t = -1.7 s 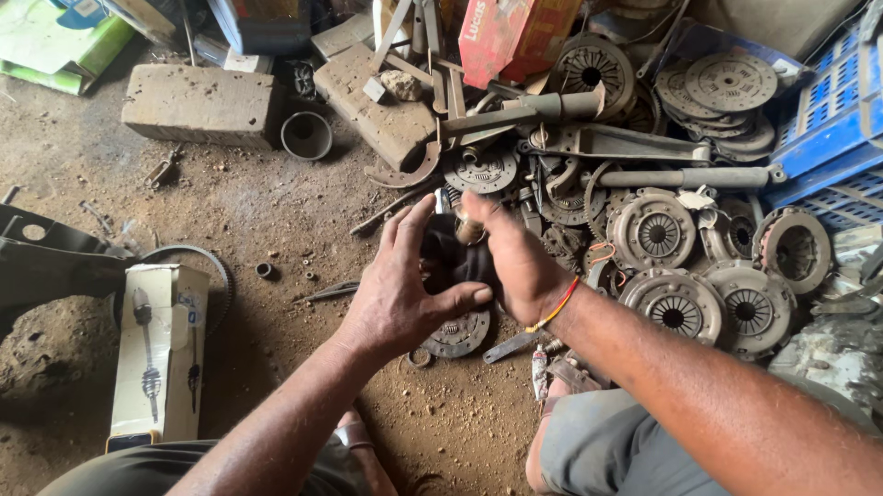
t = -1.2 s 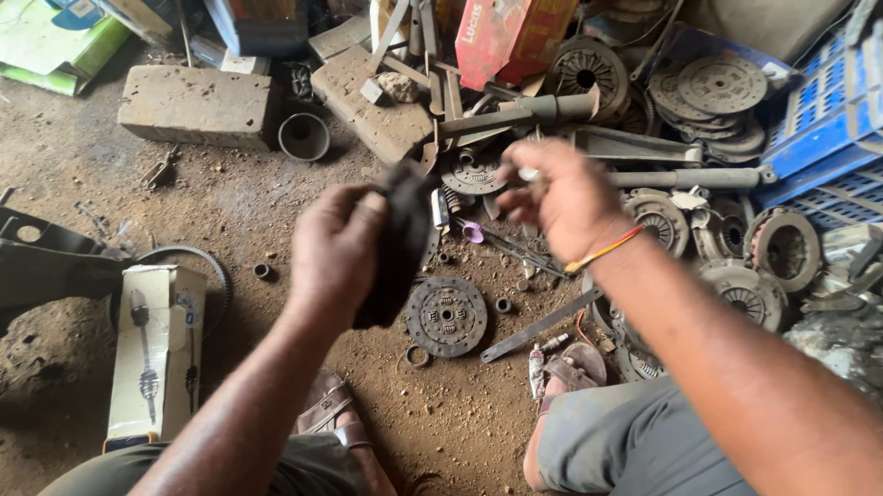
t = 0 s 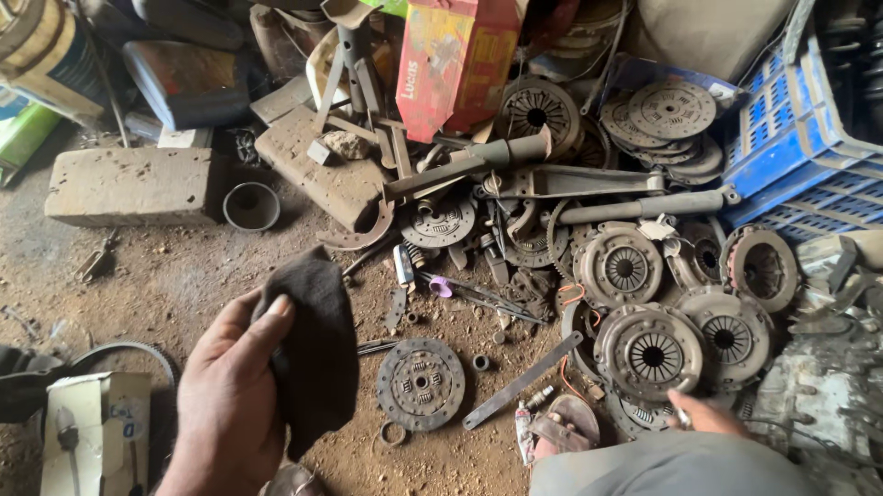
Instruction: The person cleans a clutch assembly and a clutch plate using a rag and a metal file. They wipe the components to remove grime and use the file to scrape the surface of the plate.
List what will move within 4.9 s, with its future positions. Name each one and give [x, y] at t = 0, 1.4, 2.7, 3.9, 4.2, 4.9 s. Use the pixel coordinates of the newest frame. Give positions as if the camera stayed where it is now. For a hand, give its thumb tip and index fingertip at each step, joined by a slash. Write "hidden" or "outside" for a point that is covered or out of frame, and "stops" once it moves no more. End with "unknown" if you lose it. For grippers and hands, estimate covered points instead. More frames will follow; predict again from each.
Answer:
dark cloth rag: [312, 347] [278, 348] [280, 351] [271, 350] [264, 334] [305, 336]
light grey clutch friction disc: [437, 218] [460, 223] [391, 398] stops
coil spring assembly: [414, 255] [414, 255] [414, 255] [416, 243] [417, 321] [416, 296]
left hand: [276, 304]/[289, 280] [235, 355]/[233, 332] [230, 348]/[232, 311] [220, 361]/[218, 322] [203, 328]/[223, 281] [288, 340]/[258, 287]
right hand: [665, 383]/[667, 399] [467, 234]/[466, 242] [435, 278]/[439, 281] [421, 262]/[434, 260] [424, 338]/[436, 332] [433, 315]/[444, 299]

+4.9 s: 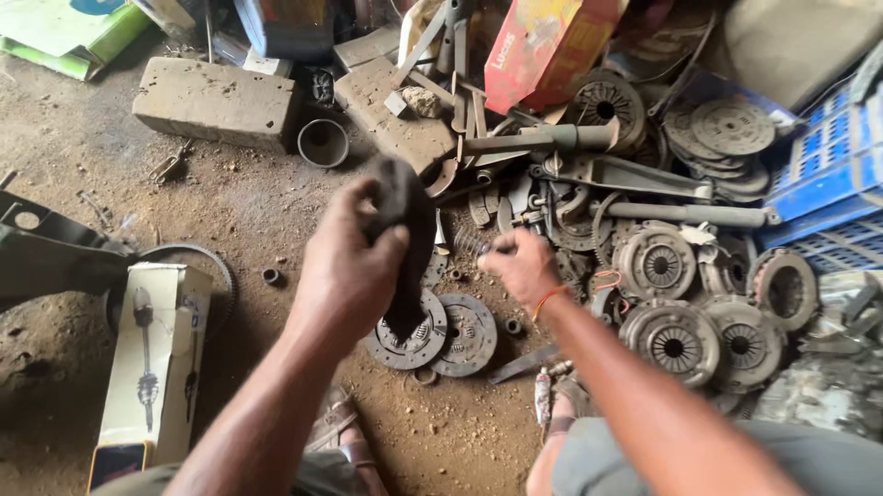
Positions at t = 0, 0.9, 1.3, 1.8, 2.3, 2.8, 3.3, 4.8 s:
dark cloth rag: [402, 241] [453, 337] [453, 328] [461, 333] [464, 335] [462, 321] [468, 306] [525, 339]
coil spring assembly: [473, 244] [500, 261] [499, 257] [506, 264] [507, 265] [481, 223] [432, 217] [520, 276]
left hand: [391, 239]/[367, 193] [495, 272]/[476, 242] [480, 263]/[474, 252] [485, 269]/[480, 259] [490, 273]/[482, 267] [453, 234]/[459, 253] [408, 226]/[423, 239] [414, 202]/[415, 220]
right hand: [481, 267]/[491, 255] [529, 274]/[517, 266] [530, 271]/[519, 249] [543, 271]/[531, 253] [543, 271]/[531, 255] [515, 257]/[501, 253] [498, 296]/[501, 313] [515, 291]/[518, 295]

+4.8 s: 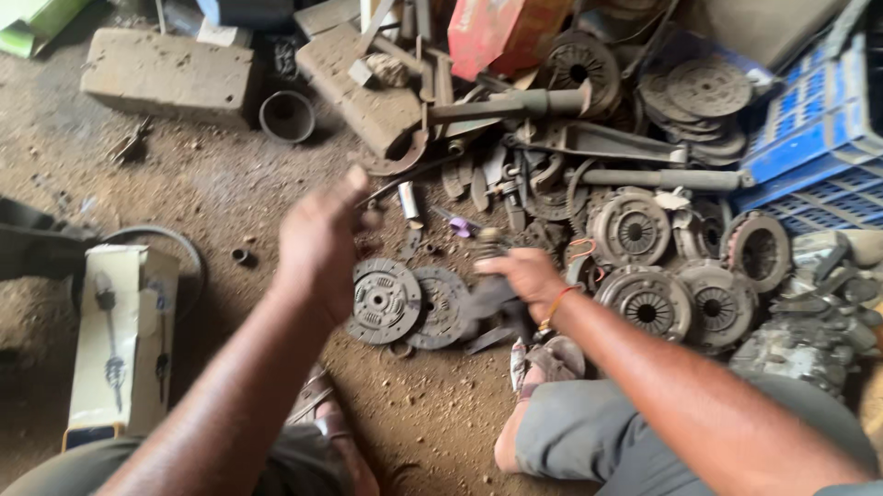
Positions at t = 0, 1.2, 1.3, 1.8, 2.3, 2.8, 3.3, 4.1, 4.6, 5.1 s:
dark cloth rag: [494, 311] [472, 320] [479, 292] [505, 278] [520, 204] [446, 194] [448, 201] [456, 248] [436, 287] [434, 260]
dark clutch friction disc: [436, 307] [396, 279] [387, 271] [408, 320] [474, 214] [515, 254] [519, 271] [464, 253] [455, 246] [468, 232]
coil spring assembly: [488, 248] [539, 251] [539, 251] [539, 251] [539, 251] [539, 251] [539, 251] [539, 251] [539, 251] hidden
left hand: [360, 171]/[367, 191] [296, 134]/[302, 119] [304, 144]/[306, 128] [392, 259]/[407, 249] [408, 252]/[422, 251] [434, 265]/[444, 268] [437, 270]/[446, 270] [396, 247]/[412, 255] [381, 251]/[398, 252] [395, 244]/[414, 244]
right hand: [483, 264]/[487, 268] [452, 290]/[462, 290] [460, 262]/[472, 264] [502, 227]/[502, 239] [530, 185]/[513, 169] [501, 225]/[468, 214] [485, 240]/[448, 231] [484, 268]/[462, 267] [470, 303]/[438, 299] [469, 294]/[436, 275]

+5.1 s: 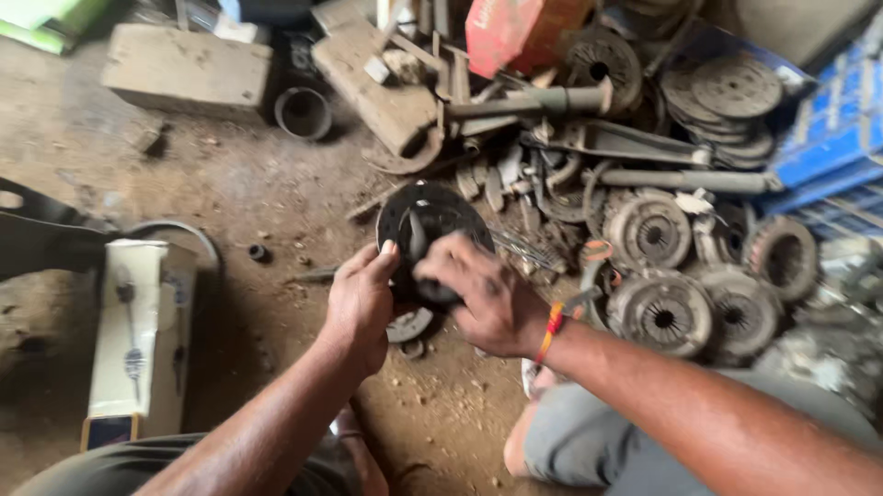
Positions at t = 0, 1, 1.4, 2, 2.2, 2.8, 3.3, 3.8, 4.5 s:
dark cloth rag: [428, 262] [458, 207] [485, 218] [490, 217] [430, 245] [505, 263] [525, 210] [465, 225] [430, 240]
dark clutch friction disc: [432, 241] [441, 271] [471, 289] [458, 281] [449, 310] [462, 285] [454, 284] [439, 266] [421, 253]
left hand: [391, 245]/[411, 245] [419, 254]/[436, 260] [437, 277]/[447, 282] [426, 271]/[433, 276] [428, 274]/[437, 275] [431, 278]/[430, 285] [413, 268]/[423, 264] [404, 257]/[413, 244] [373, 235]/[385, 226]
right hand: [463, 297]/[430, 277] [457, 260]/[439, 237] [477, 228]/[468, 212] [494, 200]/[482, 194] [433, 274]/[403, 245] [486, 224]/[478, 221] [511, 186]/[516, 156] [499, 240]/[460, 231] [468, 294]/[417, 280]

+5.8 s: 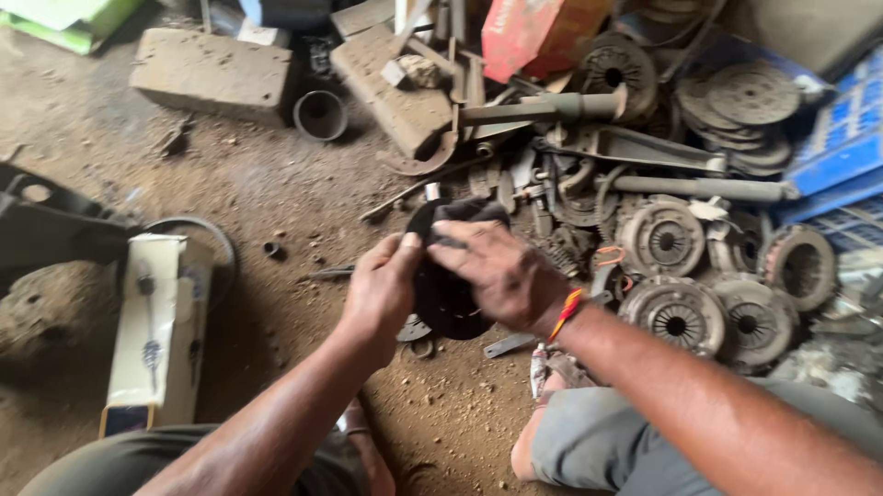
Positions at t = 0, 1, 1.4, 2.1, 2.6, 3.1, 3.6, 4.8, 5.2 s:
dark cloth rag: [469, 220] [457, 250] [465, 251] [522, 255] hidden hidden hidden hidden hidden
dark clutch friction disc: [453, 273] [410, 251] [422, 245] [436, 238] [443, 244] [444, 246] [449, 236] [460, 234] [471, 209]
left hand: [415, 238]/[432, 241] [356, 231]/[368, 229] [382, 228]/[397, 226] [358, 221]/[381, 214] [369, 236]/[387, 238] [375, 233]/[398, 239] [383, 239]/[375, 240] [440, 397]/[453, 391] [429, 382]/[449, 376]
right hand: [481, 263]/[435, 244] [474, 269]/[454, 255] [484, 236]/[453, 215] [507, 221]/[484, 224] [498, 215]/[475, 209] [495, 216]/[472, 209] [498, 210]/[482, 205] [504, 214]/[490, 203] [505, 198]/[492, 185]

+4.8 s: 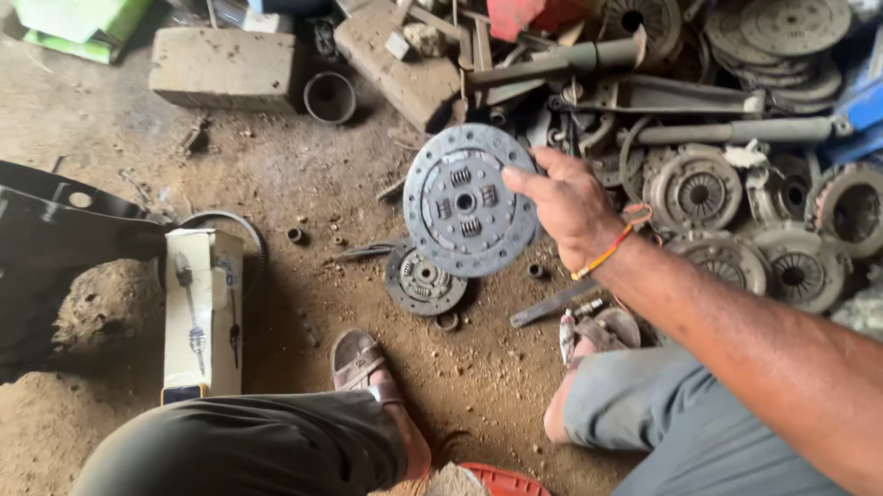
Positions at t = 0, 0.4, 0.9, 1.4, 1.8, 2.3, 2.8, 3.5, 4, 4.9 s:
dark cloth rag: hidden hidden hidden [443, 191] [548, 136] [445, 195] [420, 191] [442, 207] [486, 202] [513, 162]
dark clutch friction disc: [468, 200] [478, 174] [461, 208] [422, 203] [453, 214] [471, 249] [465, 248] [464, 237] [420, 195] [451, 211]
left hand: [450, 359]/[466, 355] [438, 344]/[462, 341] [410, 200]/[447, 220] [345, 188]/[446, 178] [355, 188]/[435, 183] [409, 208]/[468, 213] [462, 264]/[469, 248] [407, 198]/[463, 207] [340, 194]/[394, 177] [367, 191]/[423, 189]
right hand: [511, 176]/[497, 167] [511, 159]/[498, 148] [487, 200]/[483, 189] [452, 266]/[422, 238] [568, 132]/[539, 108] [467, 236]/[438, 220] [459, 223]/[425, 225] [468, 202]/[432, 183] [515, 226]/[489, 224] [547, 154]/[522, 139]

